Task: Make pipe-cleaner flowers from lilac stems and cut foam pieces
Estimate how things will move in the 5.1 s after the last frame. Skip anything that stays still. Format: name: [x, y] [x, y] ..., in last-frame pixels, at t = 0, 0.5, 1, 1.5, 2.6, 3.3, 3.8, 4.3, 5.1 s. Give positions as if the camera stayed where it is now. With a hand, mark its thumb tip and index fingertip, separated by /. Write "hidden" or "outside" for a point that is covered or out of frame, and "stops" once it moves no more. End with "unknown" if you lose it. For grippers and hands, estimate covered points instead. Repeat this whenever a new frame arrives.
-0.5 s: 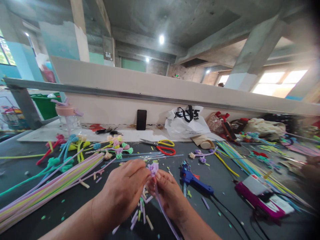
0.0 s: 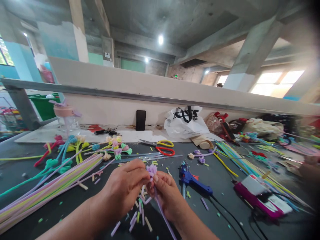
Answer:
lilac pipe-cleaner flower with stem: [152, 172] [158, 175] [159, 182] [168, 194] [169, 200] [156, 213] [153, 213] [166, 165] [157, 163]
left hand: [145, 178]/[149, 184] [143, 172]/[150, 173] [147, 186]/[156, 194] [144, 179]/[151, 185] [144, 190]/[154, 197] [154, 208]/[152, 207] [149, 205]/[147, 207] [152, 184]/[149, 181] [151, 173]/[156, 169]
right hand: [154, 175]/[152, 184] [164, 182]/[163, 195] [163, 186]/[162, 200] [168, 196]/[174, 213] [173, 202]/[174, 216] [162, 210]/[158, 222] [159, 210]/[157, 224] [171, 172]/[170, 181] [159, 167]/[155, 172]

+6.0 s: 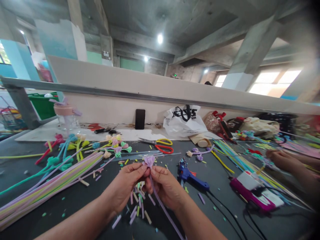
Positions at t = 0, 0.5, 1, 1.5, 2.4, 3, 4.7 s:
lilac pipe-cleaner flower with stem: [150, 163] [149, 166] [142, 158] [142, 159] [140, 150] [149, 166] [146, 166]
blue hot glue gun: [190, 177] [190, 177] [190, 177] [190, 177] [190, 177] [190, 177] [191, 169]
left hand: [149, 166]/[151, 177] [151, 172]/[158, 171] [146, 164]/[150, 166] [141, 165]/[143, 170] [139, 156]/[140, 162] [149, 170]/[155, 179] [146, 171]/[146, 178]
right hand: [152, 170]/[147, 176] [156, 173]/[152, 184] [149, 176]/[140, 183] [158, 162]/[156, 165] [153, 176]/[147, 167] [157, 164]/[153, 162] [196, 180]/[191, 166]

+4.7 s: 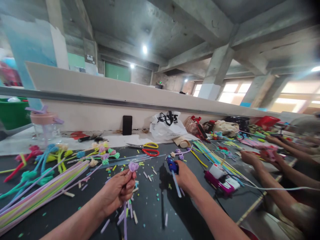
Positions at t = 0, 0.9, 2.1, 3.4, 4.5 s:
lilac pipe-cleaner flower with stem: [134, 167] [138, 171] [139, 172] [137, 173] [147, 182]
blue hot glue gun: [173, 167] [157, 196] [155, 195] [171, 177] [175, 179]
left hand: [133, 172]/[134, 178] [141, 175]/[139, 183] [140, 175]/[137, 185] [139, 177]/[138, 183] [147, 185]/[143, 198]
right hand: [177, 176]/[173, 164] [159, 205]/[156, 197] [157, 206]/[156, 200] [175, 186]/[171, 179] [151, 191]/[148, 192]

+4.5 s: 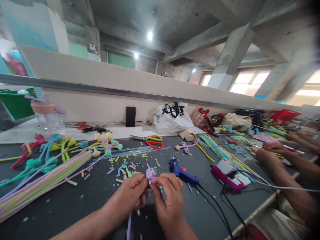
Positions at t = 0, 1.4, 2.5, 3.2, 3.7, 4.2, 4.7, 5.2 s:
lilac pipe-cleaner flower with stem: [150, 175] [149, 175] [151, 180] [152, 181] [152, 180] [151, 183] stops
left hand: [151, 178]/[146, 191] [149, 177]/[149, 186] [153, 183]/[148, 194] [153, 186]/[149, 198] [150, 187]/[144, 199] [149, 187]/[144, 201] [150, 186]/[144, 203] [151, 186]/[144, 203]
right hand: [155, 185]/[152, 186] [163, 178]/[161, 182] [155, 185]/[154, 187] [156, 185]/[155, 188] [155, 184]/[155, 188] [155, 184]/[157, 188] [156, 184]/[157, 187] [158, 185]/[157, 188]

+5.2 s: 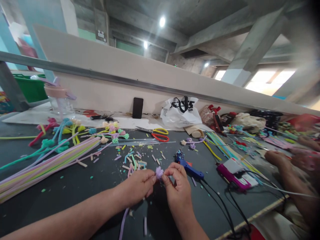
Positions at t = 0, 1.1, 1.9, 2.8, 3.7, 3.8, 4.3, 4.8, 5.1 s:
left hand: [158, 176]/[151, 191] [157, 175]/[149, 186] [159, 175]/[158, 185] [162, 178]/[156, 191] [160, 178]/[157, 192] [160, 178]/[158, 192] [164, 177]/[159, 192] [167, 181]/[160, 197] [168, 182]/[162, 196]
right hand: [165, 175]/[163, 178] [163, 175]/[160, 177] [159, 178]/[156, 171] [161, 180]/[155, 186] [161, 179]/[156, 182] [161, 178]/[157, 185] [162, 178]/[160, 190] [165, 181]/[163, 187] [166, 180]/[162, 184]

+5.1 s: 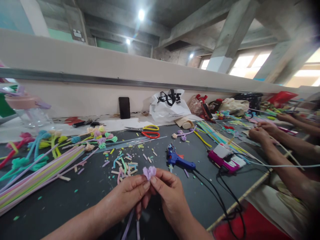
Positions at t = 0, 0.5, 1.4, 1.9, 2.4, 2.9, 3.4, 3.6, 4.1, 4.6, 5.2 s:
left hand: [154, 181]/[150, 196] [152, 177]/[149, 195] [148, 180]/[141, 192] [147, 178]/[142, 194] [147, 179]/[142, 191] [146, 177]/[141, 191] [146, 177]/[140, 192] [147, 177]/[141, 192] [146, 178]/[141, 192] [140, 175]/[145, 171] [139, 178]/[145, 177]
right hand: [151, 179]/[149, 183] [151, 179]/[149, 185] [150, 178]/[146, 181] [150, 181]/[147, 185] [149, 176]/[146, 181] [148, 176]/[143, 179] [148, 176]/[142, 179] [148, 178]/[142, 179] [148, 179]/[142, 181] [148, 177]/[144, 183] [146, 181]/[143, 186]

